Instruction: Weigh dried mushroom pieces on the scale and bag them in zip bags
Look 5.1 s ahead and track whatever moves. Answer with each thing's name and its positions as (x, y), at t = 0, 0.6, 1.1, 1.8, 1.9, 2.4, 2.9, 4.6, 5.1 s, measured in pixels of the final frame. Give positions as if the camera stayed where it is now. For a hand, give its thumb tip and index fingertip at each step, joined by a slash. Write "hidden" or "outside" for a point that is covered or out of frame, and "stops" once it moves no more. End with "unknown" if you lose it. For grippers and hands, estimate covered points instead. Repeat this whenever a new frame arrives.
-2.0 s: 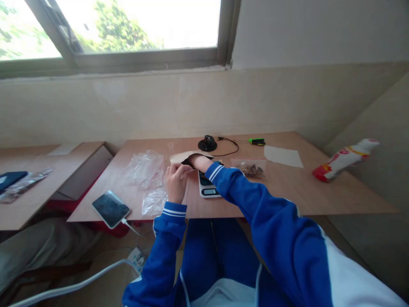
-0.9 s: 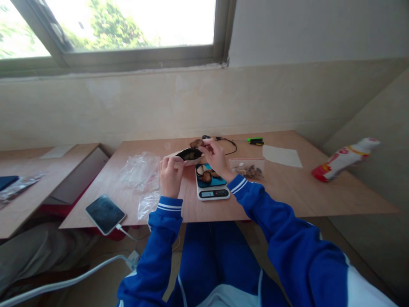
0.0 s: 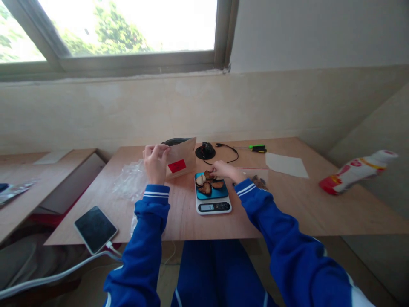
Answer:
brown paper pouch with red label: (178, 159) (178, 158) (178, 158) (179, 157) (178, 157) (179, 157) (178, 157) (174, 169) (175, 171)
left hand: (168, 149)/(168, 148) (168, 150)/(168, 148) (168, 151)/(168, 149) (168, 151)/(168, 147) (168, 151)/(168, 147) (168, 151)/(168, 148) (167, 151)/(167, 149) (177, 181)/(184, 178) (179, 183)/(184, 181)
right hand: (210, 175)/(211, 176) (218, 172)/(213, 173) (222, 174)/(216, 177) (227, 188)/(229, 180) (224, 187)/(229, 180) (220, 188)/(223, 190) (248, 206)/(244, 208) unknown

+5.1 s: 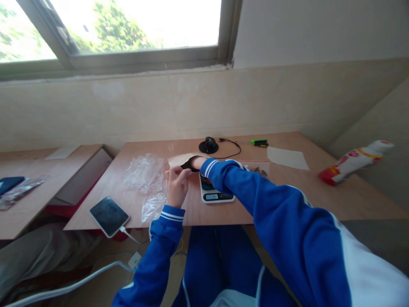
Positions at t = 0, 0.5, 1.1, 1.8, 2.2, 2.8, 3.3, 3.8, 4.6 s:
brown paper pouch with red label: (182, 163) (181, 161) (189, 160) (181, 145) stops
clear zip bag: (153, 207) (153, 207) (153, 207) (153, 207) (153, 207) (153, 207) (153, 207) (160, 207) (204, 193)
left hand: (186, 174)/(191, 172) (186, 171)/(190, 169) (182, 164)/(183, 159) (167, 136)/(170, 136) (171, 136)/(172, 136) (170, 148)/(166, 139) (171, 197)/(166, 194) (168, 196)/(168, 198) (202, 200)/(201, 201)

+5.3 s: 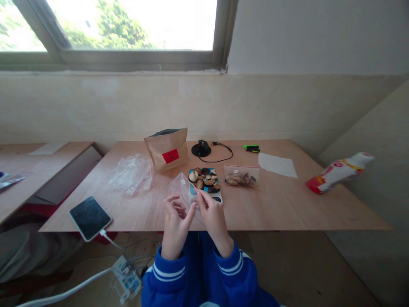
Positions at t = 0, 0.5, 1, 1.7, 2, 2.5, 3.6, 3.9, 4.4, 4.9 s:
clear zip bag: (182, 193) (169, 191) (171, 191) (182, 185) (187, 185) (184, 189) (175, 187) (176, 187) (180, 187) (173, 190)
dried mushroom slices: (211, 182) (211, 182) (212, 179) (212, 174) (196, 178) (194, 181) (176, 192) (177, 193) (181, 192) (172, 194)
small dried mushroom pieces: (209, 172) (209, 172) (209, 172) (209, 172) (209, 172) (209, 172) (206, 172) (208, 171) (193, 176) (170, 189)
left hand: (192, 205)/(180, 199) (171, 201)/(170, 190) (173, 200)/(170, 187) (185, 191)/(182, 180) (188, 190)/(191, 178) (176, 182)/(178, 178) (166, 181)/(166, 179) (166, 182)/(167, 180) (173, 181)/(175, 179) (161, 184)/(164, 182)
right hand: (197, 195)/(192, 190) (204, 185)/(213, 167) (211, 182)/(215, 174) (207, 174)/(208, 173) (196, 170)/(197, 174) (192, 187)/(188, 181) (206, 175)/(201, 170) (208, 171)/(205, 170) (187, 176)/(184, 178) (196, 171)/(191, 172)

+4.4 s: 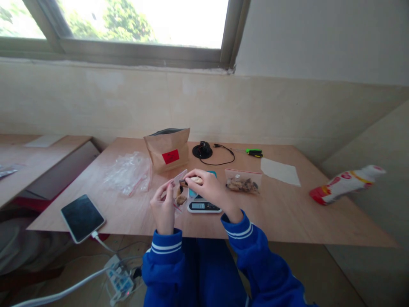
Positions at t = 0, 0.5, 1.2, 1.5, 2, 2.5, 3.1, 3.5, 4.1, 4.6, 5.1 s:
clear zip bag: (179, 191) (171, 193) (174, 194) (178, 194) (175, 194) (172, 196) (176, 192) (182, 185) (199, 183) (204, 184) (205, 176)
dried mushroom slices: (180, 196) (170, 197) hidden hidden hidden hidden hidden hidden hidden hidden hidden
small dried mushroom pieces: (194, 180) (168, 192) (173, 193) (177, 194) hidden hidden hidden hidden hidden hidden hidden
brown dried mushroom cap: hidden hidden (207, 185) (197, 182) (180, 194) (176, 194) hidden hidden hidden hidden hidden
pale round dried mushroom piece: (193, 179) (193, 179) (193, 179) (193, 179) (193, 179) (196, 178) (181, 183) (187, 182) (203, 181) (204, 184) (207, 163)
left hand: (172, 184)/(174, 182) (159, 187)/(162, 184) (165, 188)/(167, 186) (171, 187)/(173, 184) (165, 189)/(166, 185) (161, 190)/(162, 185) (169, 186)/(168, 184) (172, 179)/(172, 180) (179, 187)/(188, 184) (199, 176)/(199, 171) (194, 165)/(192, 170)
right hand: (187, 180)/(184, 182) (197, 175)/(191, 175) (204, 186)/(205, 181) (187, 184)/(190, 173) (200, 174)/(195, 169) (191, 181)/(191, 175) (171, 190)/(175, 172) (193, 182)/(189, 167) (201, 189)/(203, 178) (215, 182)/(209, 171) (216, 172)/(215, 161)

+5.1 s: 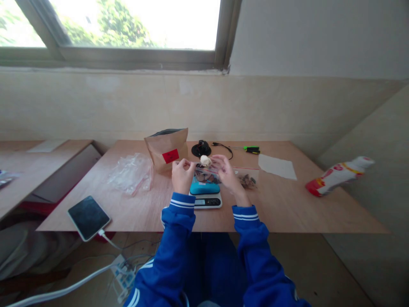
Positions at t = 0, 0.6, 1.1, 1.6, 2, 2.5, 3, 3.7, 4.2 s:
clear zip bag: (204, 173) (202, 180) (198, 182) (198, 184) (196, 186) (210, 192) (209, 192) (209, 196) (205, 198)
pale round dried mushroom piece: (205, 160) (204, 167) (210, 181) (211, 185) (212, 183) (223, 191) (223, 190) (224, 194) (216, 198)
left hand: (193, 163)/(191, 168) (189, 160)/(190, 167) (182, 163)/(187, 171) (176, 165)/(182, 174) (166, 169)/(179, 174) (189, 181)/(193, 184) (188, 179)/(190, 180) (182, 182)/(182, 187) (181, 182)/(182, 185)
right hand: (215, 168)/(213, 158) (205, 174)/(203, 165) (210, 178)/(212, 180) (211, 179)/(208, 180) (217, 183)/(212, 180) (235, 184)/(228, 185) (233, 180)/(230, 180) (236, 187)/(233, 185) (220, 188)/(217, 185)

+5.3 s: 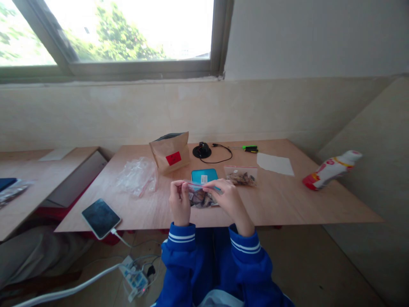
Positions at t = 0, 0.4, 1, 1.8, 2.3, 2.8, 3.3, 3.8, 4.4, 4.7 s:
left hand: (185, 183)/(186, 187) (197, 187)/(195, 189) (199, 188)/(197, 190) (193, 187)/(194, 189) (188, 184)/(190, 188) (196, 187)/(194, 188) (192, 184)/(193, 186) (184, 183)/(186, 187) (174, 183)/(179, 194) (178, 182)/(182, 191)
right hand: (203, 188)/(202, 188) (211, 183)/(207, 188) (203, 188)/(201, 188) (199, 189)/(198, 191) (196, 185)/(195, 187) (209, 182)/(205, 188) (202, 184)/(203, 188) (205, 188)/(205, 191) (216, 186)/(213, 192) (221, 184)/(217, 186)

